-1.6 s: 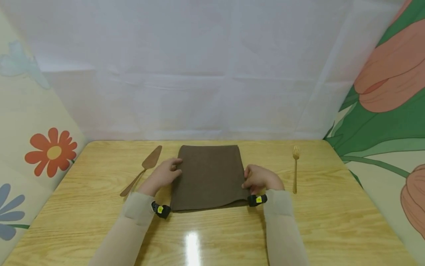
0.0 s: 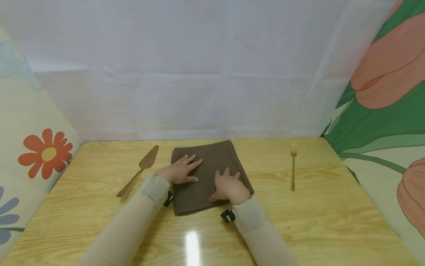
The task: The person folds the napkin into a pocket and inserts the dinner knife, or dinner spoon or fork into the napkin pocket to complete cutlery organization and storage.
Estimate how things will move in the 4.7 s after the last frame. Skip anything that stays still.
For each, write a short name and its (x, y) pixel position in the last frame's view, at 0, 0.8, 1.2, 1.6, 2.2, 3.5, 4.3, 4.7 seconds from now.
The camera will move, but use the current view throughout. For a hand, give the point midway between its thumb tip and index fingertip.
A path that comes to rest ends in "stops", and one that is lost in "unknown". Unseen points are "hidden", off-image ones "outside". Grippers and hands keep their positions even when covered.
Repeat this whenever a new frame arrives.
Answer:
left hand: (187, 169) (188, 186) (188, 177) (187, 178) (189, 181) (185, 185) (162, 197) (162, 193)
right hand: (200, 184) (206, 178) (205, 176) (204, 188) (204, 181) (207, 168) (222, 190) (218, 194)

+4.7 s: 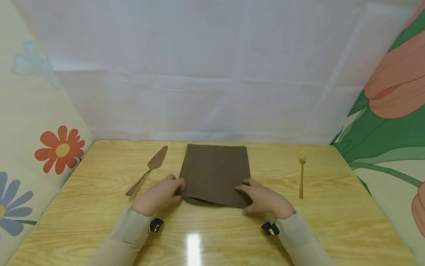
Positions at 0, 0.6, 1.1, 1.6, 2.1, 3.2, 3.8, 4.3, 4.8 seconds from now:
left hand: (169, 194) (174, 179) (172, 184) (168, 180) (163, 180) (170, 179) (168, 180) (169, 177) (172, 175)
right hand: (225, 198) (229, 190) (238, 182) (240, 177) (239, 178) (239, 179) (240, 177) (236, 173) (236, 172)

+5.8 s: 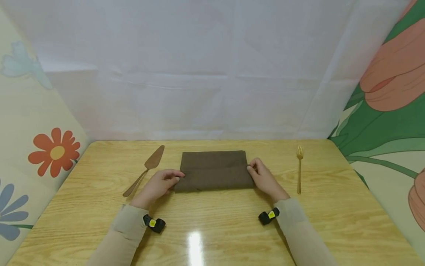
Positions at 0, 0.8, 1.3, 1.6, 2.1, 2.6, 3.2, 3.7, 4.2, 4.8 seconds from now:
left hand: (169, 176) (169, 176) (168, 172) (172, 174) (177, 182) (171, 174) (167, 166) (169, 167) (167, 171) (172, 168)
right hand: (235, 167) (234, 169) (235, 169) (230, 169) (220, 180) (225, 175) (229, 162) (230, 163) (230, 166) (230, 168)

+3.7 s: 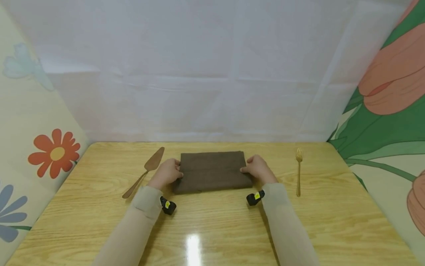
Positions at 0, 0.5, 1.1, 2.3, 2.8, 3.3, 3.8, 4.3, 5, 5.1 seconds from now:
brown cloth napkin: (213, 171) (213, 172) (214, 174) (214, 181) (214, 181) (214, 181) (214, 181) (214, 182) (217, 179) (217, 178)
left hand: (169, 169) (167, 173) (172, 170) (167, 178) (173, 176) (173, 178) (179, 181) (190, 192) (176, 185) (178, 184)
right hand: (230, 165) (229, 168) (230, 170) (230, 175) (230, 177) (229, 175) (222, 177) (211, 186) unknown

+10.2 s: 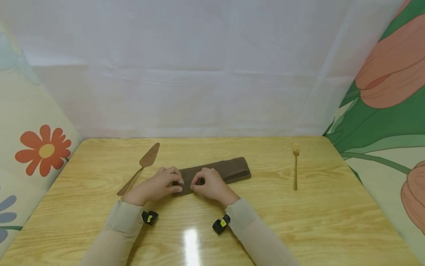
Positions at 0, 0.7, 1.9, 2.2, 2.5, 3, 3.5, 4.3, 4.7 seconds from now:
left hand: (171, 187) (169, 181) (168, 180) (168, 181) (168, 182) (171, 185) (171, 185) (170, 177) (170, 174)
right hand: (178, 186) (180, 187) (183, 180) (197, 173) (218, 174) (226, 179) (228, 179) (228, 177) (229, 174)

